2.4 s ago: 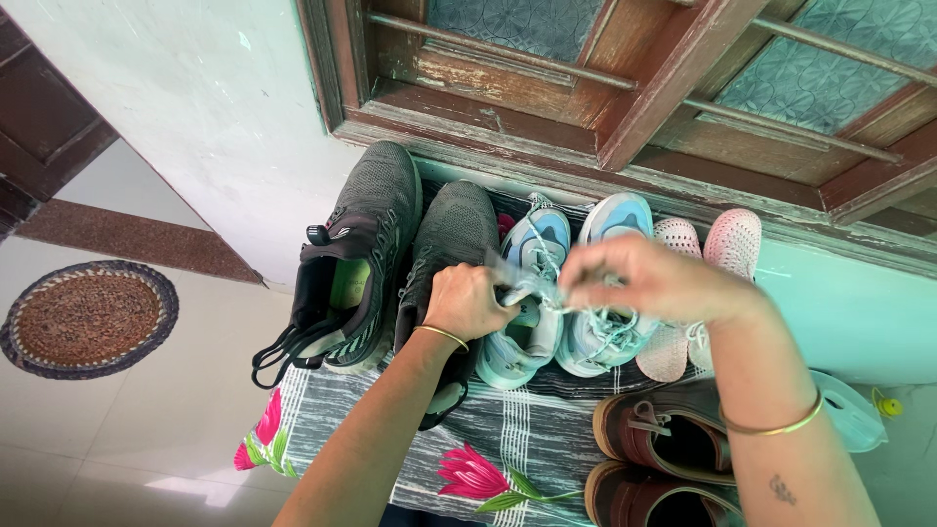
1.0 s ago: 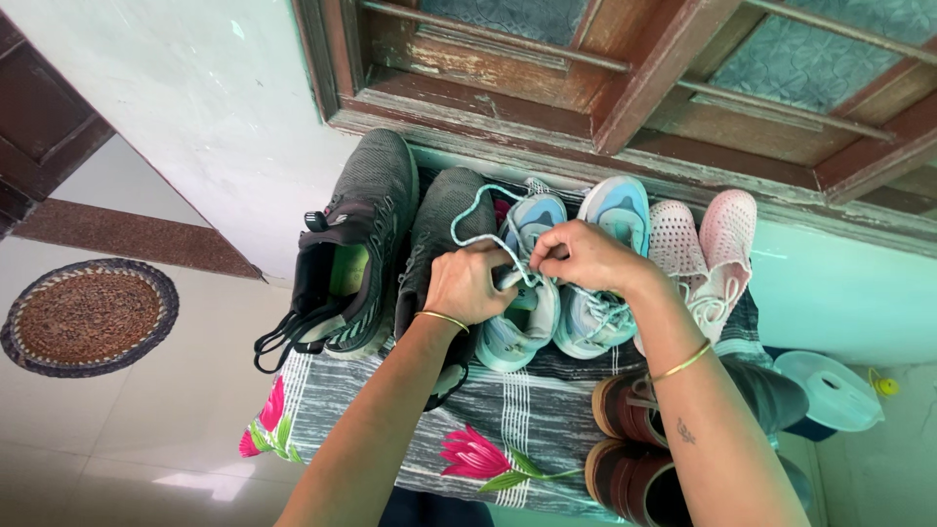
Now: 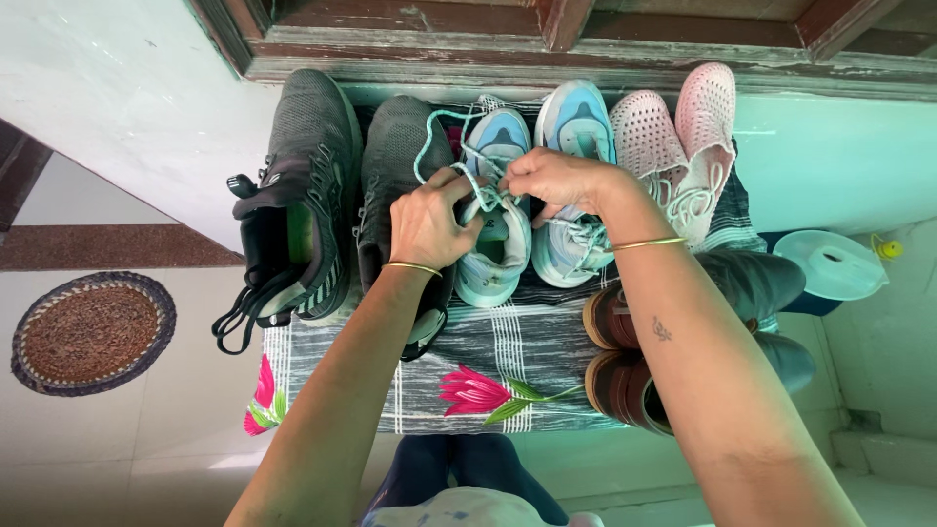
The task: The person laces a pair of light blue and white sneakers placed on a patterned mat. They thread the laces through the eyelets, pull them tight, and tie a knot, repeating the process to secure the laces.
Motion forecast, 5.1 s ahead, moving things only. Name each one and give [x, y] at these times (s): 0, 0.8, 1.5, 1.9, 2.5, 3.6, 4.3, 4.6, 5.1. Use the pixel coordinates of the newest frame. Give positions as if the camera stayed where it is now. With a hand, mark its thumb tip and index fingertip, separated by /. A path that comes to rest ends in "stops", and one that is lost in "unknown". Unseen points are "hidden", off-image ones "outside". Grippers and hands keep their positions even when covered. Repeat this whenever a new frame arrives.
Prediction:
light blue shoelace: [471, 183] [507, 173] [539, 136] [553, 138] [506, 139] [500, 142] [474, 191] [483, 197] [476, 193]
right hand: [509, 188]/[507, 201] [547, 97]/[540, 137] [568, 21]/[569, 70] outside/[612, 29] [548, 82]/[565, 97] [471, 55]/[448, 30] [512, 165]/[496, 166] [526, 203]/[529, 200] [497, 189]/[494, 180]

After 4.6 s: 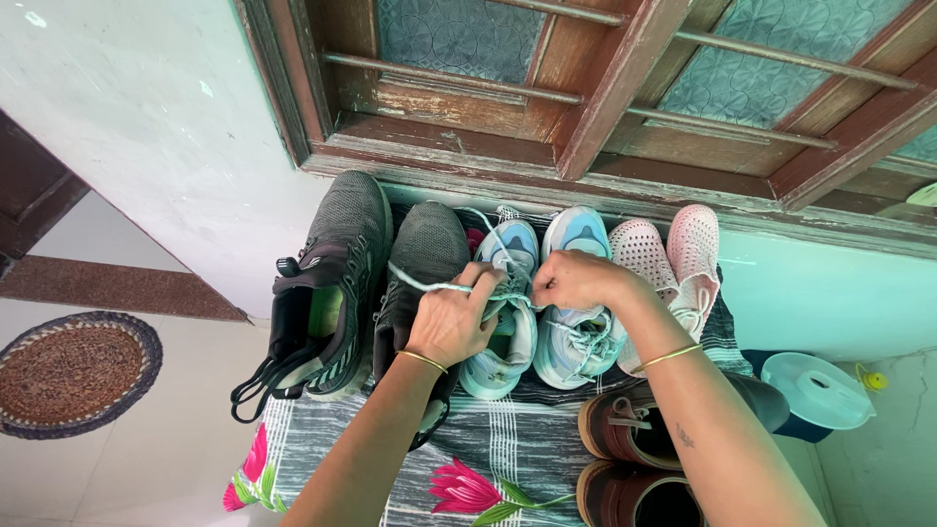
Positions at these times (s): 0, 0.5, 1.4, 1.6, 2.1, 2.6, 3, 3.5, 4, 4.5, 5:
light blue shoelace: [498, 296] [492, 291] [494, 288] [487, 289] [489, 288] [501, 282] [490, 277] stops
left hand: [491, 314]/[499, 283] [491, 309]/[497, 294] [490, 316]/[510, 304] [490, 317]/[511, 305] [489, 315]/[511, 304] [494, 325]/[514, 313] [501, 336]/[513, 311] [484, 341]/[512, 316] [489, 335]/[496, 311] [476, 326]/[487, 303] [491, 328]/[488, 298]
right hand: [537, 305]/[540, 301] [511, 290]/[509, 280] [497, 270]/[512, 281] [486, 258]/[496, 262] [471, 263]/[467, 261] [506, 267]/[495, 251] [490, 252]/[496, 260] [499, 286]/[497, 284] [502, 291]/[499, 283] [494, 252]/[501, 253] [492, 280]/[487, 269]

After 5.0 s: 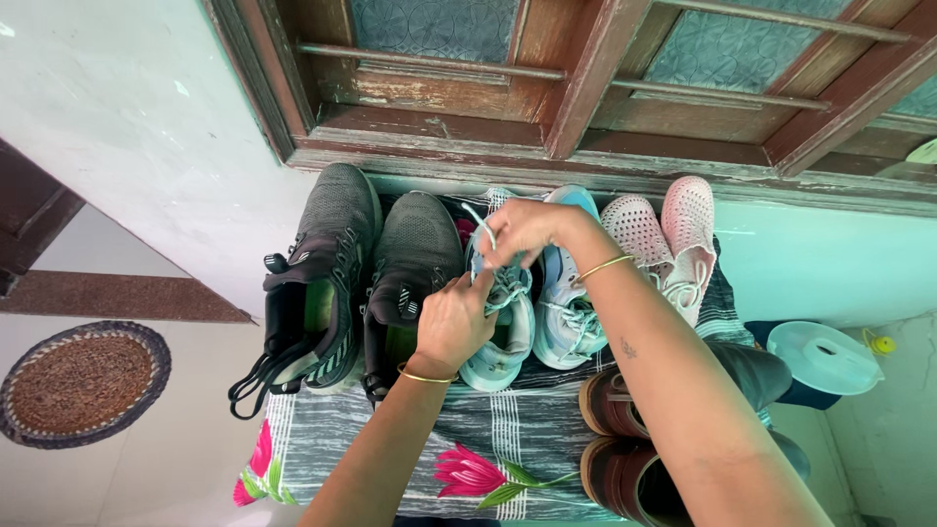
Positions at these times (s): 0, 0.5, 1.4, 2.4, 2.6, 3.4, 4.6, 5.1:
right hand: [491, 264]/[485, 253] [501, 245]/[502, 242] [489, 263]/[498, 267] [491, 273]/[494, 270] [494, 276]/[494, 270] [492, 270]/[495, 261] [545, 299]/[533, 284] [530, 294]/[523, 287]

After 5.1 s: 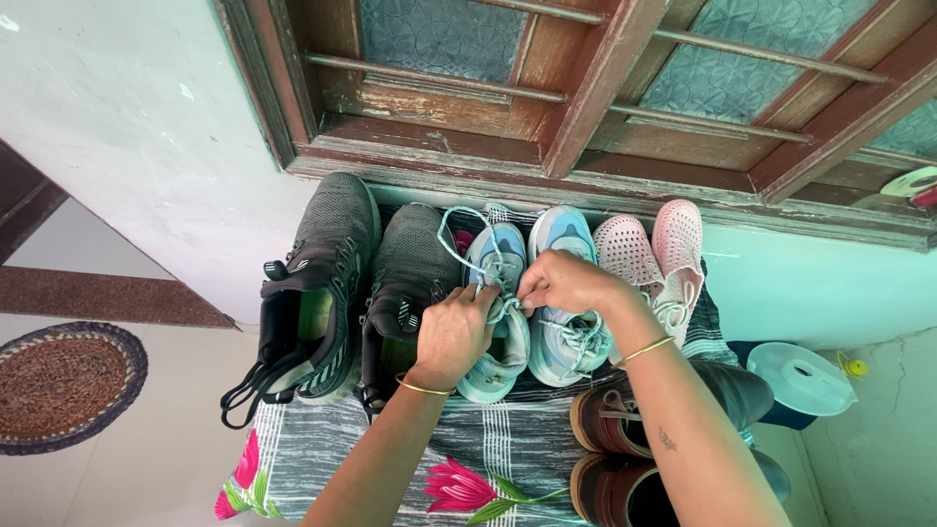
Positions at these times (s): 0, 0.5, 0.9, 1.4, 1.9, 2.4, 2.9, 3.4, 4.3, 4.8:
light blue shoelace: [498, 287] [487, 273] [500, 262] [479, 260] [495, 263] [493, 257] [495, 256] [506, 187] [497, 283] [493, 286]
right hand: [525, 309]/[518, 302] [495, 280]/[497, 272] [498, 254]/[501, 252] [474, 266]/[477, 264] [492, 257]/[499, 259] [491, 267]/[507, 269] [490, 230]/[507, 237] [504, 59]/[500, 68] [511, 298]/[497, 287] [508, 294]/[493, 287]

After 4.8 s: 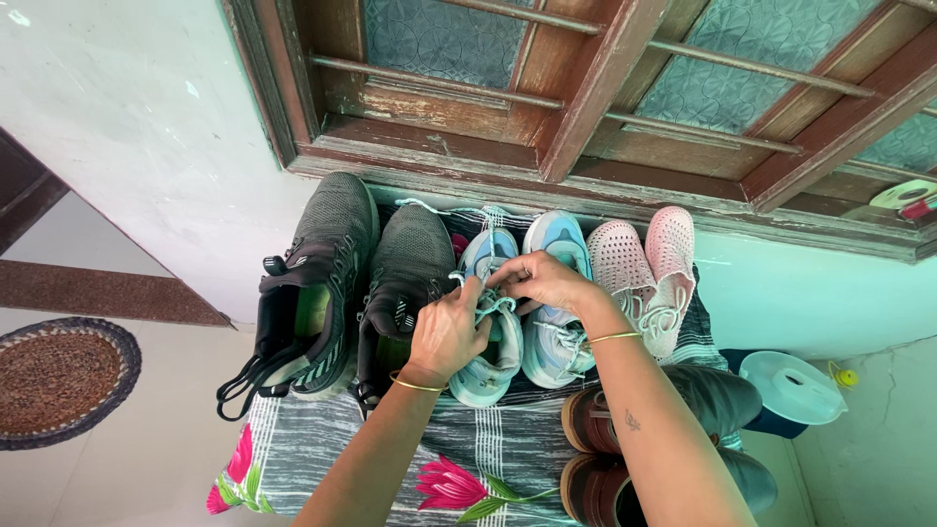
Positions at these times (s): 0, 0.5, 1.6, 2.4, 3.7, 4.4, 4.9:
left hand: [486, 320]/[474, 293] [481, 320]/[481, 297] [476, 321]/[485, 311] stops
right hand: [504, 293]/[489, 286] [509, 291]/[498, 288] [506, 294]/[500, 284] [509, 291]/[508, 284] [523, 295]/[504, 276] [512, 285]/[500, 280] [495, 280]/[495, 279]

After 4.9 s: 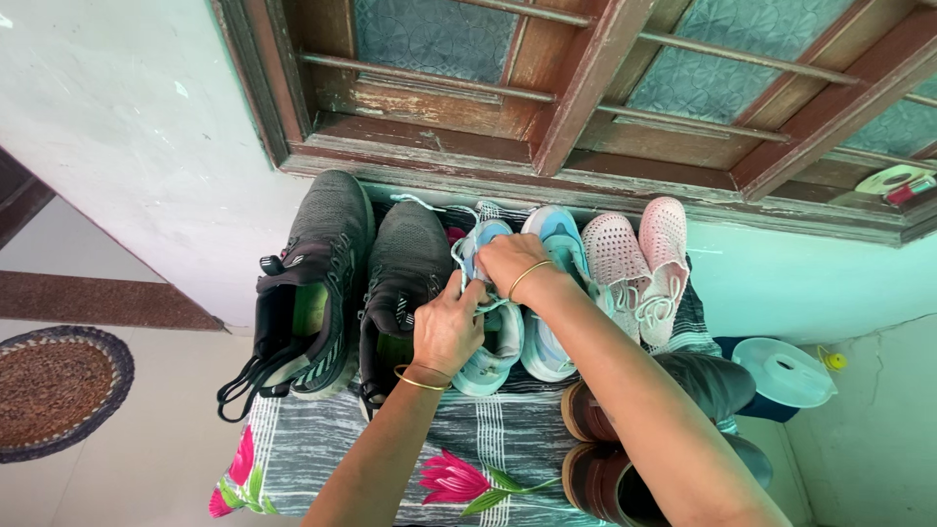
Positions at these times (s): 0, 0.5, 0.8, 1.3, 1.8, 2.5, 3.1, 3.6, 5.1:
light blue shoelace: [477, 272] [497, 276] [483, 278] [488, 274] [500, 265] [512, 273] [488, 264] [488, 262] [494, 281]
right hand: [492, 275]/[492, 275] [511, 260]/[509, 258] [492, 288]/[507, 280] [498, 269]/[499, 276] [514, 229]/[525, 251] [537, 225]/[538, 233] [490, 277]/[504, 270] [493, 247]/[499, 263] [494, 265]/[506, 269]

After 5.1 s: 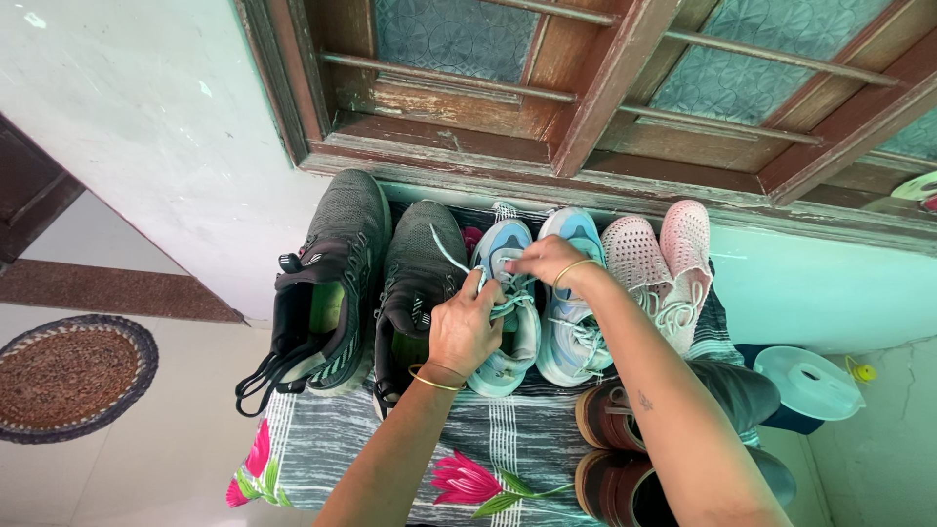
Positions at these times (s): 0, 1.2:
right hand: [506, 268]/[518, 272] [527, 279]/[541, 279]

